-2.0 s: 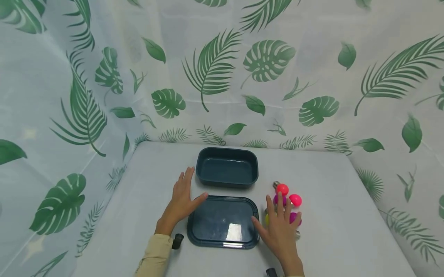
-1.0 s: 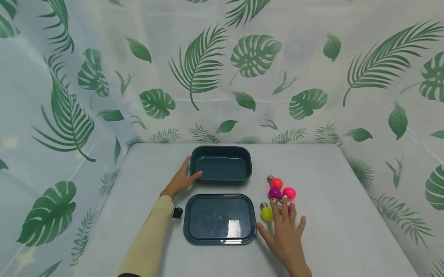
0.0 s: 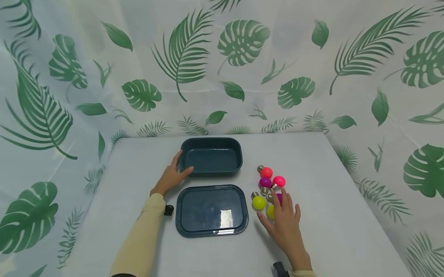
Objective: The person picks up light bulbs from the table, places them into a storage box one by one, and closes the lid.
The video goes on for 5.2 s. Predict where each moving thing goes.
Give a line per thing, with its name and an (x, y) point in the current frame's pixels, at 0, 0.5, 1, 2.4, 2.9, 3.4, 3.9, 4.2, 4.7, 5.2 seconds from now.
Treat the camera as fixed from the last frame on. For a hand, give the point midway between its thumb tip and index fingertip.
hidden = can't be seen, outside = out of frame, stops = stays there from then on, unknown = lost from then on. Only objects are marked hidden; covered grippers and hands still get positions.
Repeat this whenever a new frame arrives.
yellow light bulb: (271, 212) (271, 212) (273, 211) (274, 211) (274, 209) (272, 200) (265, 181) (253, 163) (233, 145) (211, 139)
right hand: (272, 202) (286, 197) (282, 206) (279, 211) (278, 208) (275, 200) (270, 180) (258, 163) (238, 145) (216, 139)

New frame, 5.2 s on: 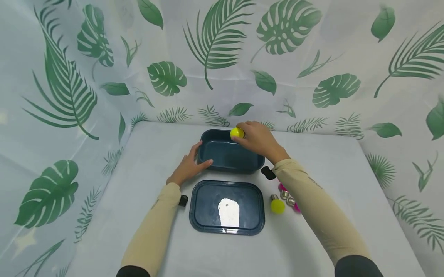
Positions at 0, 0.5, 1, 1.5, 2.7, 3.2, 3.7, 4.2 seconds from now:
yellow light bulb: (237, 134) (226, 132) (216, 135) (209, 137) (207, 142) stops
right hand: (242, 135) (231, 133) (223, 135) (217, 138) (214, 143) (215, 143) (220, 136) (251, 150)

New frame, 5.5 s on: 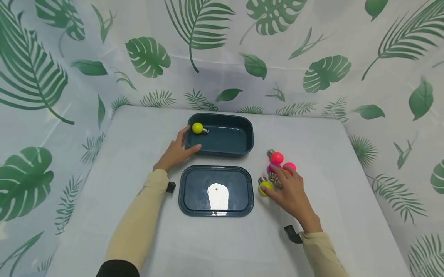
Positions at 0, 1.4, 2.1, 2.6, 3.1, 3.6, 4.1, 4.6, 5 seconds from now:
yellow light bulb: (265, 188) (265, 187) (265, 180) (261, 171) (251, 146) (221, 123) (206, 115) (202, 121) (203, 133)
right hand: (274, 178) (271, 188) (270, 181) (266, 172) (256, 147) (226, 124) (211, 116) (208, 122) (209, 132)

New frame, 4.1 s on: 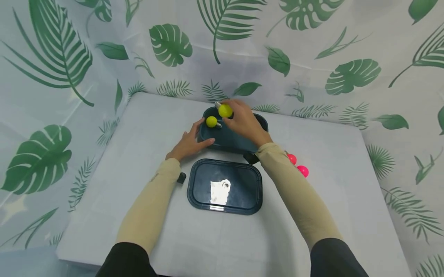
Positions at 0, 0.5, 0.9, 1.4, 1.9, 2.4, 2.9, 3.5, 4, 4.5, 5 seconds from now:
yellow light bulb: (224, 110) (219, 115) (218, 128) (217, 135) (216, 135) (215, 136) stops
right hand: (229, 111) (225, 117) (224, 128) (223, 135) (221, 135) (222, 135) (228, 132) (257, 133) (284, 144) (309, 163) (314, 176)

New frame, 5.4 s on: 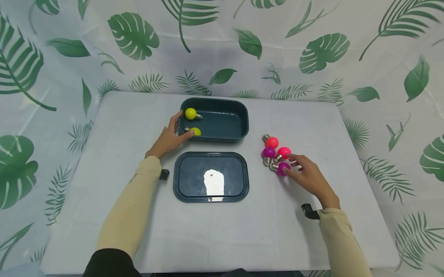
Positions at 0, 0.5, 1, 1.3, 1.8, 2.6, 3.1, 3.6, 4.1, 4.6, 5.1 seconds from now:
purple light bulb: (282, 168) (283, 168) (282, 168) (282, 168) (287, 164) (277, 118) (251, 91) (223, 80) (213, 88) (212, 100) (212, 112)
right hand: (292, 164) (288, 168) (288, 169) (288, 168) (293, 165) (281, 120) (256, 93) (229, 81) (218, 89) (218, 100) (218, 111)

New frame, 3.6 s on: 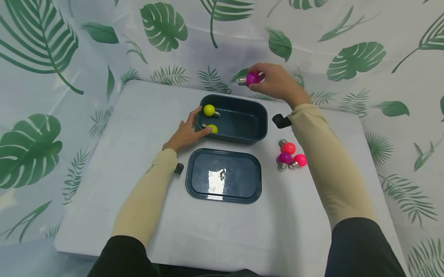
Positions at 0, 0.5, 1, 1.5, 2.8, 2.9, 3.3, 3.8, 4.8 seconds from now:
purple light bulb: (251, 79) (238, 87) (234, 99) (232, 111) stops
right hand: (256, 81) (242, 88) (239, 99) (238, 110) (238, 112) (238, 112) (246, 105) (268, 103) (297, 139)

